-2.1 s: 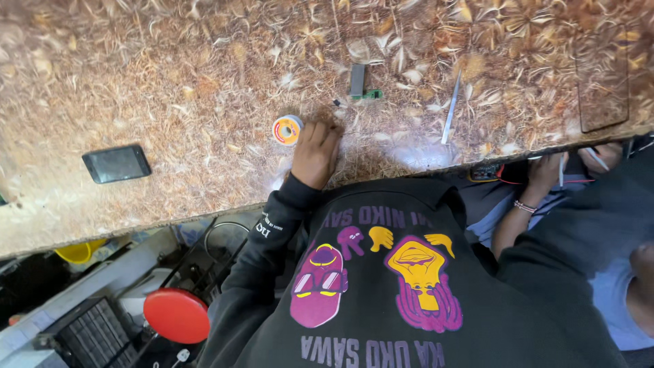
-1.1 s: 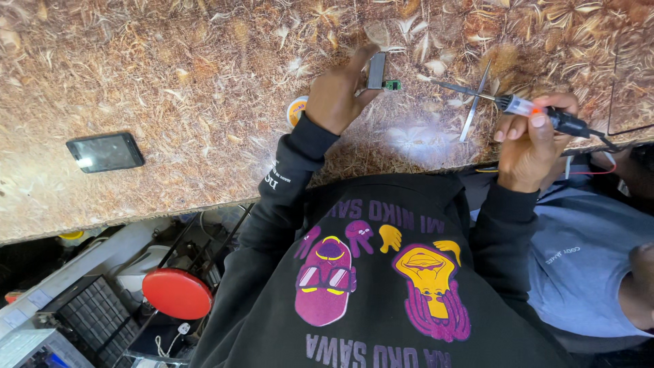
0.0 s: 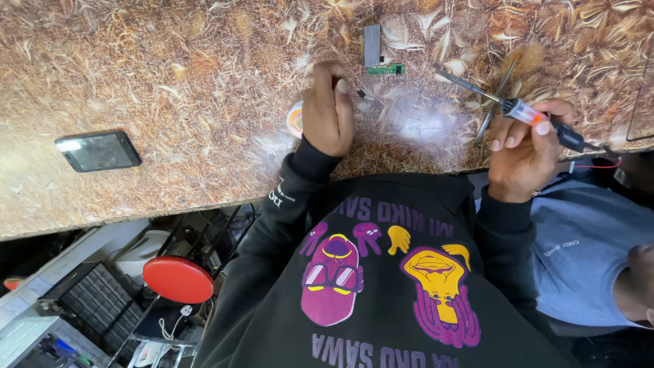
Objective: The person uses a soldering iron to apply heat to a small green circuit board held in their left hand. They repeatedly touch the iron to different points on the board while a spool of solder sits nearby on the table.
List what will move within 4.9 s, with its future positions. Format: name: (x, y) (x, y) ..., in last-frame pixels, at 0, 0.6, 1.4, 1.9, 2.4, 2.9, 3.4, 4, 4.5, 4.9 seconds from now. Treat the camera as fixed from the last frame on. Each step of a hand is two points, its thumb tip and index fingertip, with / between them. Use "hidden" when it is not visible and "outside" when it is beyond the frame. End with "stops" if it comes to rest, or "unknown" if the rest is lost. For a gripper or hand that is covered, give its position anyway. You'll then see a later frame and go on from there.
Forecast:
soldering iron: (526, 113) (468, 116) (449, 120) (444, 118) (444, 118) (456, 117) (463, 118) (472, 104) (420, 70) (423, 67)
small green circuit board: (384, 70) (384, 70) (384, 70) (384, 70) (384, 70) (384, 70) (389, 75) (395, 78) (391, 84) (391, 89)
grey metal block: (372, 46) (372, 46) (372, 46) (372, 46) (372, 46) (372, 46) (364, 76) stops
solder spool with orange label: (295, 120) (295, 120) (295, 120) (295, 120) (295, 120) (290, 113) (281, 94) (284, 112) stops
left hand: (342, 84)/(347, 74) (369, 81)/(369, 80) (366, 77)/(362, 83) (368, 79)/(362, 84) (369, 78)/(365, 82) (376, 70)/(350, 30) (368, 54)/(363, 25) (375, 95)/(352, 56) stops
right hand: (540, 121)/(537, 115) (476, 123)/(485, 118) (450, 130)/(454, 124) (443, 129)/(449, 122) (442, 129)/(448, 122) (460, 130)/(465, 124) (467, 129)/(473, 123) (466, 127)/(479, 98) (403, 93)/(400, 75) (402, 83)/(400, 70)

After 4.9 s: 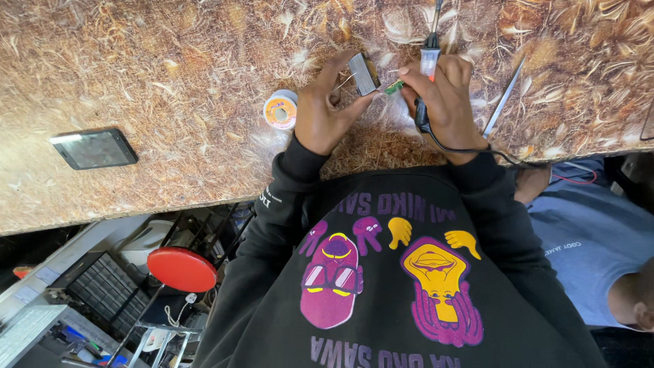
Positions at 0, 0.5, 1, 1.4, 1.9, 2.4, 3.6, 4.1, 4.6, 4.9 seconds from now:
soldering iron: (429, 63) (424, 63) (439, 62) (446, 63) (459, 68) (481, 78) (477, 135) (467, 149) (455, 148) (452, 145)
solder spool with orange label: (281, 110) (281, 110) (281, 110) (281, 110) (281, 110) (281, 110) (298, 117) stops
left hand: (377, 95)/(353, 51) (373, 87)/(355, 47) (378, 93)/(364, 51) (383, 100)/(369, 52) (385, 100)/(374, 53) (366, 97)/(348, 65) (380, 110)/(376, 110) (387, 102)/(382, 103) stops
right hand: (406, 80)/(404, 68) (393, 84)/(399, 67) (407, 78)/(413, 67) (417, 79)/(420, 68) (425, 82)/(433, 72) (444, 100)/(456, 85) (466, 145)/(486, 132) (459, 157)/(471, 145) (446, 155)/(454, 143) (444, 152)/(452, 141)

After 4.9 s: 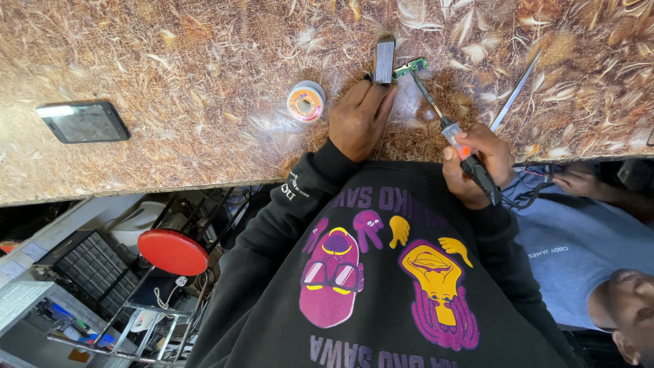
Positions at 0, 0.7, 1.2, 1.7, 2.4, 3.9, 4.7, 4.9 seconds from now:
soldering iron: (457, 140) (458, 141) (490, 120) (482, 116) (479, 119) (477, 121) stops
right hand: (448, 147)/(457, 136) (448, 146)/(458, 135) (497, 124)/(506, 117) (488, 121)/(498, 116) (481, 126)/(494, 117) (479, 128)/(491, 119) stops

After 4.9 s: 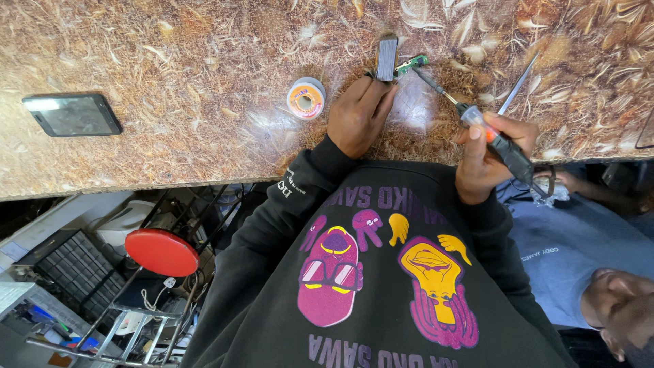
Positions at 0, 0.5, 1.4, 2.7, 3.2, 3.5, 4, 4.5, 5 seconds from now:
soldering iron: (478, 124) (442, 148) (433, 148) stops
left hand: (395, 90)/(387, 94) (393, 91)/(390, 91) (392, 90)/(388, 91) (392, 92)/(388, 93) (391, 92)/(387, 93) (391, 92)/(388, 93) (398, 104)/(393, 104) stops
right hand: (479, 130)/(493, 122) (437, 159)/(435, 150) (429, 156)/(417, 150) (430, 156)/(419, 150) (430, 159)/(420, 153) (431, 161)/(421, 155) stops

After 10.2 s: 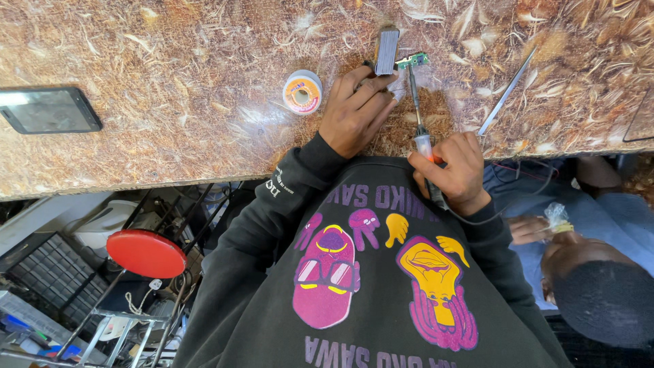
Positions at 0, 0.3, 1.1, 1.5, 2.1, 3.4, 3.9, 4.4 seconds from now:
soldering iron: (424, 148) (424, 148) (425, 150) (536, 112) (576, 87) (432, 142) stops
right hand: (424, 157)/(413, 156) (424, 157)/(414, 157) (423, 159)/(413, 156) (506, 132)/(512, 101) (539, 98)/(544, 83) (423, 153)/(428, 145) stops

